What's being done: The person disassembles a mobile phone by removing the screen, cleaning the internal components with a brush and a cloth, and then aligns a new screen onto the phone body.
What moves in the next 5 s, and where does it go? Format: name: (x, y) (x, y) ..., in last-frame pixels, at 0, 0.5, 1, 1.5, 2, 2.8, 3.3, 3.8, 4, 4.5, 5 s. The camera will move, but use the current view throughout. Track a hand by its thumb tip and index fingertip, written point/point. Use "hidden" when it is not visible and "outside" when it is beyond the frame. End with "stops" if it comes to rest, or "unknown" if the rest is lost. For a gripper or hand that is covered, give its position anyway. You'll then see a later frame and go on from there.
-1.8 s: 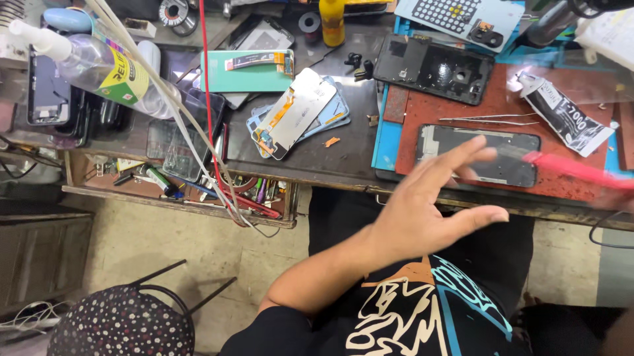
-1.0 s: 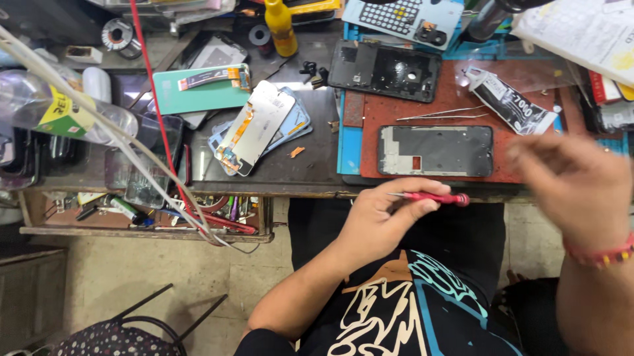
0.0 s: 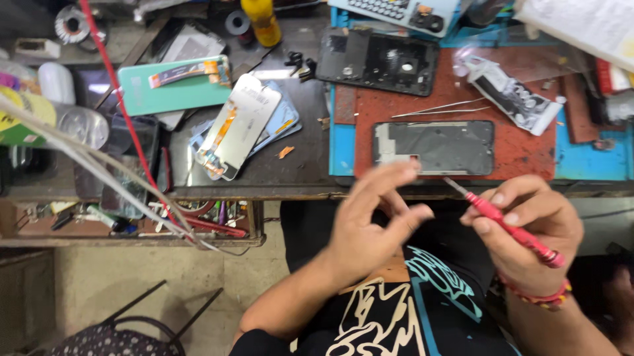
red precision screwdriver: (509, 226) (437, 196) (430, 179) (431, 177) (422, 169) (423, 197) (437, 198) (576, 164) (592, 170) (568, 154) (564, 155)
left hand: (423, 218)/(414, 176) (391, 186)/(371, 103) (393, 186)/(361, 98) (394, 187)/(360, 98) (395, 186)/(361, 100) (395, 185)/(358, 98) (397, 187)/(358, 100) (398, 189)/(373, 107) (401, 186)/(379, 104) (400, 192)/(383, 112) (401, 192)/(377, 107)
right hand: (482, 226)/(505, 222) (405, 186)/(420, 185) (400, 168)/(413, 168) (399, 162)/(415, 168) (399, 157)/(409, 157) (394, 175)/(408, 178) (407, 185)/(420, 186) (542, 170)/(584, 154) (552, 169)/(591, 165) (533, 143)/(572, 143) (532, 146)/(569, 144)

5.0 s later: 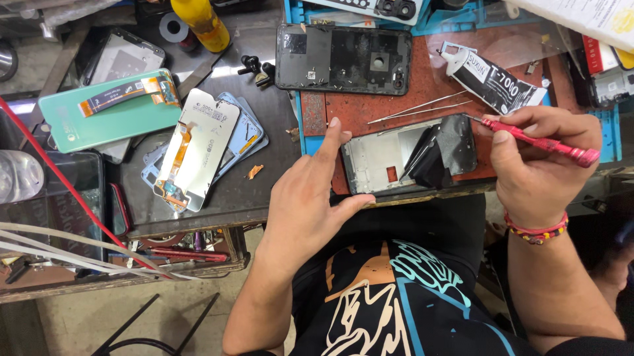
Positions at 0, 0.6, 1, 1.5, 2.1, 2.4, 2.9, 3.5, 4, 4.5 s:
red precision screwdriver: (535, 140) (490, 157) (463, 162) (402, 172) (560, 160) (546, 167) (528, 171) (533, 180) (513, 174) (513, 176)
left hand: (371, 202)/(330, 118) (372, 204)/(328, 118) (370, 205)/(324, 121) (366, 205)/(317, 117) (370, 204)/(317, 118) (369, 199)/(324, 115) (369, 199)/(330, 115) (367, 200)/(332, 117) stops
right hand: (502, 133)/(539, 129) (456, 142)/(487, 140) (429, 145)/(452, 149) (377, 168)/(391, 168) (505, 147)/(533, 145) (513, 147)/(540, 153) (495, 149)/(524, 149) (503, 156)/(529, 159) (486, 148)/(506, 157) (483, 155)/(505, 159)

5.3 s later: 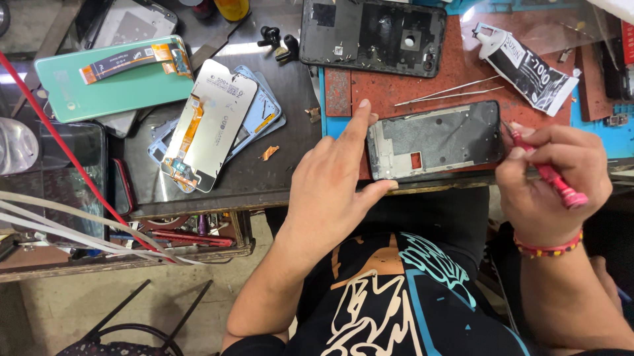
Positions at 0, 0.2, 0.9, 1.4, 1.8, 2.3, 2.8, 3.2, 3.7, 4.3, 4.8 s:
red precision screwdriver: (545, 170) (541, 155) (552, 169) (597, 166) (593, 174) (575, 186) (570, 177) (566, 175) (551, 183) (545, 185) (525, 186)
phone body frame with black film: (434, 140) (435, 141) (436, 141) (440, 139) (438, 139) (438, 139) (445, 142) stops
left hand: (390, 189)/(361, 101) (391, 190)/(362, 102) (390, 189)/(362, 100) (390, 188)/(366, 98) (389, 188)/(362, 99) (388, 190)/(365, 105) (389, 186)/(370, 118) (390, 185)/(371, 119) (387, 182)/(380, 130) (388, 186)/(379, 131) (387, 184)/(374, 127)
right hand: (516, 141)/(534, 154) (517, 134)/(531, 147) (524, 146)/(539, 156) (561, 158)/(599, 159) (547, 160)/(593, 159) (536, 171)/(575, 171) (529, 172)/(567, 170) (530, 171)/(567, 168) (510, 171)/(547, 171) (506, 171)/(539, 171) (482, 176)/(515, 176)

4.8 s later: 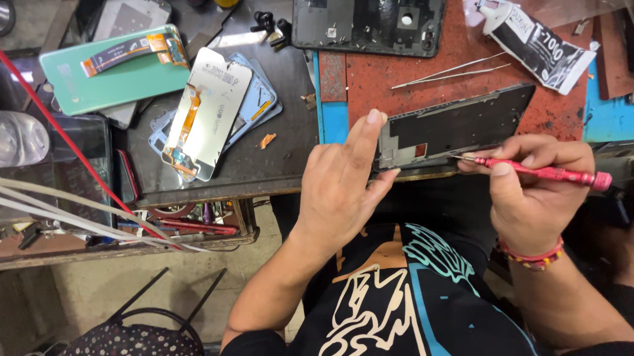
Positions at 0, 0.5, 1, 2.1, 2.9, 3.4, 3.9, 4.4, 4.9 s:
red precision screwdriver: (537, 171) (544, 164) (480, 161) (482, 153) (631, 181) (550, 244) (516, 201) (568, 181) (617, 197)
phone body frame with black film: (452, 128) (444, 121) (448, 122) (449, 122) (461, 128) (545, 204) (473, 164) (475, 175) (474, 175)
left hand: (390, 171)/(371, 112) (393, 176)/(369, 109) (396, 175)/(374, 107) (398, 179)/(376, 108) (403, 186)/(375, 121) (453, 255)/(398, 269) (417, 232)/(411, 175) (415, 228)/(410, 181) (408, 222)/(403, 179)
right hand: (491, 161)/(526, 160) (523, 160)/(525, 152) (470, 154)/(474, 149) (459, 149)/(460, 149) (586, 160)/(608, 168) (497, 241)/(492, 229) (498, 199)/(498, 226) (536, 181)/(533, 167) (584, 188)/(608, 186)

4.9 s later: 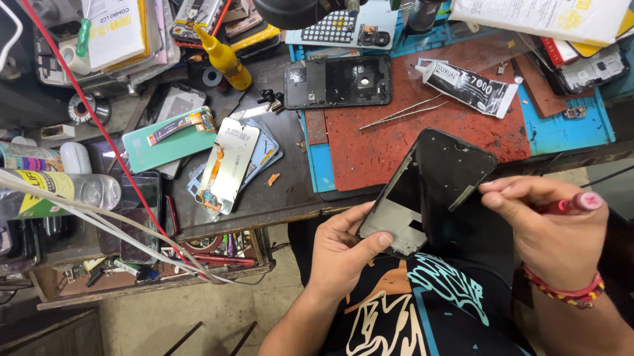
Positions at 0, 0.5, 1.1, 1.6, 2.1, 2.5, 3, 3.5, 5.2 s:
red precision screwdriver: (567, 206) (521, 204) (445, 189) (435, 131) stops
phone body frame with black film: (426, 193) (429, 206) (382, 258) (379, 260) (380, 259) (381, 258) (381, 261) (388, 268) (390, 272)
white toothbrush: hidden hidden hidden hidden hidden hidden hidden (414, 235) (488, 171)
white and yellow LCD package: (540, 15) (540, 15) (540, 15) outside outside outside (471, 49) stops
left hand: (386, 238)/(379, 205) (395, 249)/(390, 210) (386, 240)/(394, 206) (379, 237)/(387, 208) (383, 234)/(390, 209) (384, 232)/(390, 207) (386, 234)/(393, 208) (391, 241)/(408, 217) (395, 249)/(410, 222)
right hand: (502, 192)/(515, 187) (468, 199)/(461, 185) (430, 209)/(428, 184) (503, 54)/(494, 31) (491, 53)/(488, 31) (489, 66)/(485, 37) (464, 137)/(454, 107) (462, 242)/(424, 227) (517, 203)/(508, 191)

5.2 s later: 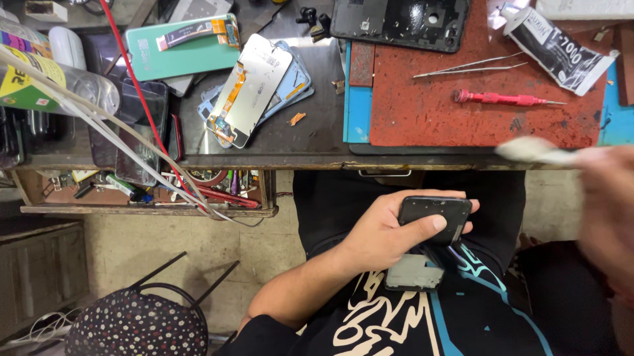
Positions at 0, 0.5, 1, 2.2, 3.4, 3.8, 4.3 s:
phone body frame with black film: (426, 242) (425, 252) (421, 253) (428, 251) (431, 255) stops
white toothbrush: (555, 155) (573, 177) (527, 173) (503, 238) (532, 217) (569, 201) (466, 245)
left hand: (440, 220)/(462, 194) (437, 222)/(461, 204) (434, 224)/(457, 206) (450, 235)/(465, 209) (451, 237)/(467, 212) (448, 232)/(467, 209) (455, 239)/(462, 233)
right hand: (576, 196)/(571, 182) (580, 203)/(576, 191) (556, 197)/(548, 175) (466, 217)/(470, 202) (474, 217)/(476, 206) (509, 201)/(495, 202) (441, 226)/(441, 207)

